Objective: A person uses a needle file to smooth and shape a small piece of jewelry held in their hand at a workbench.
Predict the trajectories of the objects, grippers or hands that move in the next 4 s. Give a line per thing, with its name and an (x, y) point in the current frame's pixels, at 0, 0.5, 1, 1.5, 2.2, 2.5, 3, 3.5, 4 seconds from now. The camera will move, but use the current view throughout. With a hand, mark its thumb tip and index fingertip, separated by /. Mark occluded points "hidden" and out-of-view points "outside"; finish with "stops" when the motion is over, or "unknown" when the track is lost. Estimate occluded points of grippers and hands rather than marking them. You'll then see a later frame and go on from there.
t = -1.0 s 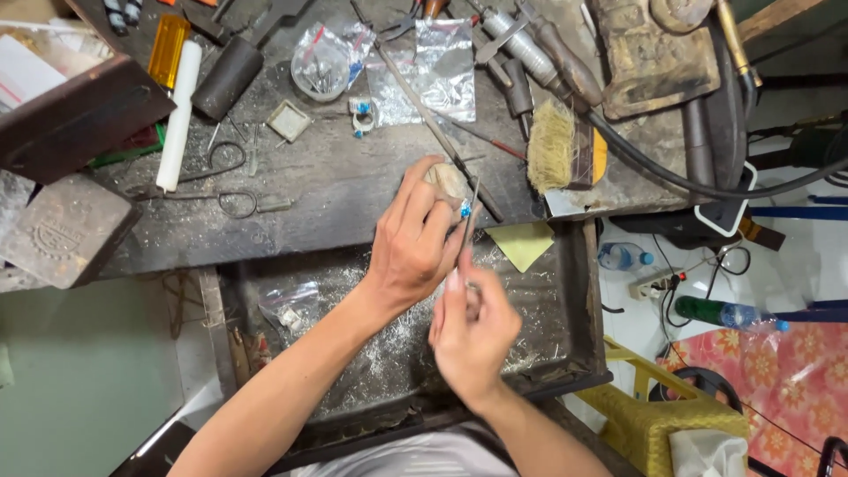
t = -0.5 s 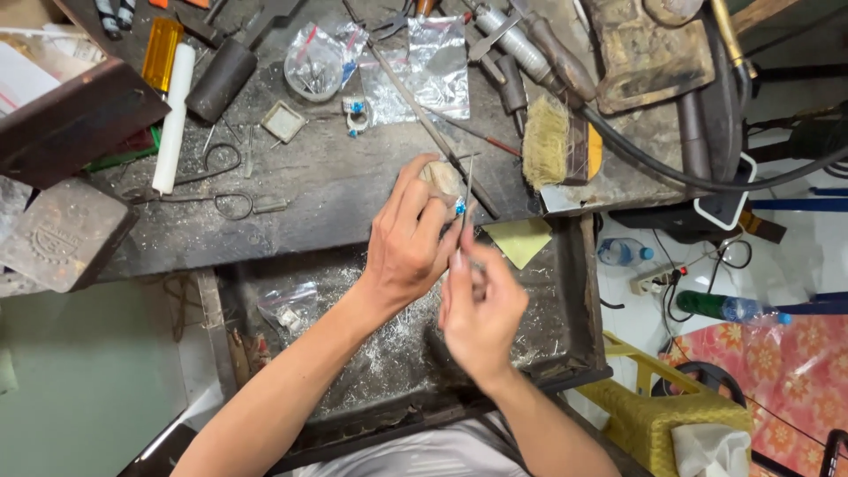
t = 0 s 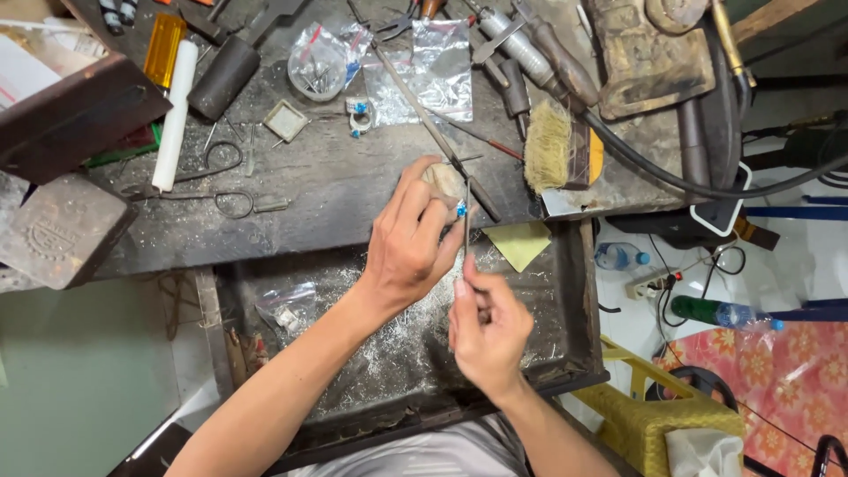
thin metal needle file: (466, 235) (464, 199) (464, 201) (466, 227) (467, 227) (463, 239) (469, 211) (465, 235) (463, 190)
right hand: (464, 289)/(450, 280) (476, 250)/(459, 243) (476, 247)/(462, 243) (459, 286)/(443, 275) (448, 283)/(437, 287) (450, 290)/(436, 281) (455, 266)/(444, 250) (451, 290)/(444, 284) (468, 245)/(453, 237)

